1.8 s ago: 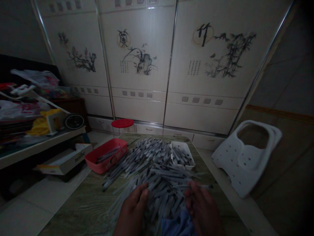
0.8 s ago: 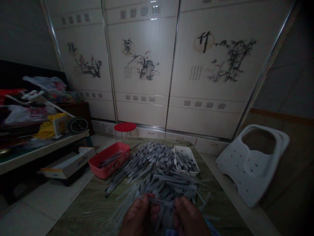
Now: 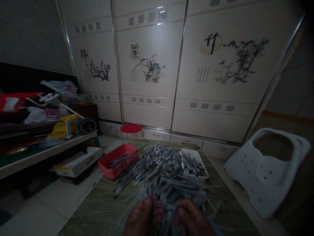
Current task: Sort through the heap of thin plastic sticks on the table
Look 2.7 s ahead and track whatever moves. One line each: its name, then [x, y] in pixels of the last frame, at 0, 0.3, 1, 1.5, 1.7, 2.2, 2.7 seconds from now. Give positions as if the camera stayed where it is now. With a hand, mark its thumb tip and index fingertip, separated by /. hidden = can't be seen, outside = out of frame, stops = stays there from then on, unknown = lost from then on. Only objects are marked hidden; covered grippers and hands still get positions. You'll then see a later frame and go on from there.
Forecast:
translucent plastic stick: [161, 204] [159, 205] [158, 203] [151, 198] [143, 194] hidden hidden
left hand: [154, 199]/[154, 200] [153, 197]/[153, 200] [149, 196]/[150, 199] [144, 193]/[145, 194] [138, 192]/[139, 192] [163, 201]/[157, 183] [148, 190]/[148, 183]

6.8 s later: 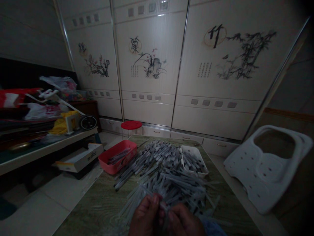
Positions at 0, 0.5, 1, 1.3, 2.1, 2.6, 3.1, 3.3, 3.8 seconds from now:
translucent plastic stick: [158, 200] [157, 199] [159, 201] [158, 201] [149, 198] [155, 199] [146, 186] [159, 181] hidden
left hand: [157, 196]/[161, 202] [158, 197]/[160, 202] [160, 197]/[160, 203] [158, 197]/[160, 203] [152, 192]/[152, 202] [157, 194]/[157, 197] [152, 183]/[152, 192] [167, 182]/[168, 191] [149, 183]/[150, 184]

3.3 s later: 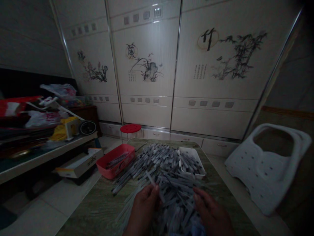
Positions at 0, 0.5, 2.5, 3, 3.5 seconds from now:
translucent plastic stick: hidden hidden [161, 202] [154, 201] [142, 194]
left hand: [162, 185]/[164, 194] [145, 186]/[146, 187] [163, 202]/[163, 203] [152, 195]/[157, 200] [140, 188]/[144, 194]

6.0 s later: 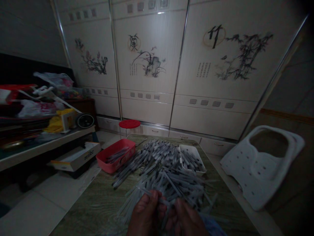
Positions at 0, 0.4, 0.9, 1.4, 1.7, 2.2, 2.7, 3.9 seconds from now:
translucent plastic stick: [156, 197] [155, 198] [147, 194] [152, 196] [135, 185] hidden hidden hidden
left hand: [157, 192]/[159, 196] [158, 192]/[159, 196] [151, 186]/[148, 195] [153, 188]/[156, 193] [141, 180]/[142, 185] [171, 181]/[168, 176] [174, 194]/[177, 185] [133, 172]/[133, 172]
right hand: [176, 198]/[167, 214] [174, 199]/[169, 217] [177, 201]/[176, 201] [169, 204]/[170, 218] [195, 193]/[195, 203] [201, 191]/[196, 187] [200, 192]/[194, 190] [195, 194]/[190, 192]

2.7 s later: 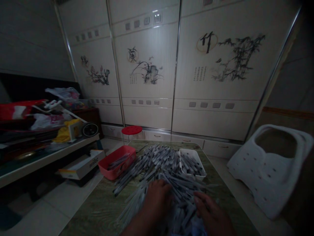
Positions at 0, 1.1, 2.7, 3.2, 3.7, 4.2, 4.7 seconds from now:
translucent plastic stick: hidden hidden [151, 203] [151, 200] [127, 190] [145, 198] hidden
left hand: [172, 199]/[176, 191] [131, 178]/[132, 178] [149, 194]/[152, 200] [149, 197]/[153, 193] [131, 186]/[132, 189] [144, 190]/[147, 190] [154, 213]/[162, 196]

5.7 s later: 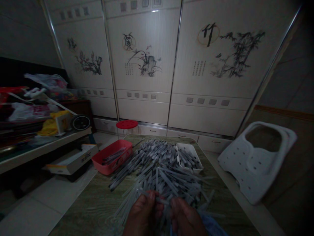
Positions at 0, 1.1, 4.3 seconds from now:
translucent plastic stick: [157, 199] [152, 195] hidden
left hand: [156, 192]/[155, 195] [154, 189]/[153, 194] [167, 202]/[166, 202]
right hand: [173, 197]/[170, 217] [172, 198]/[174, 211] [196, 185]/[189, 192]

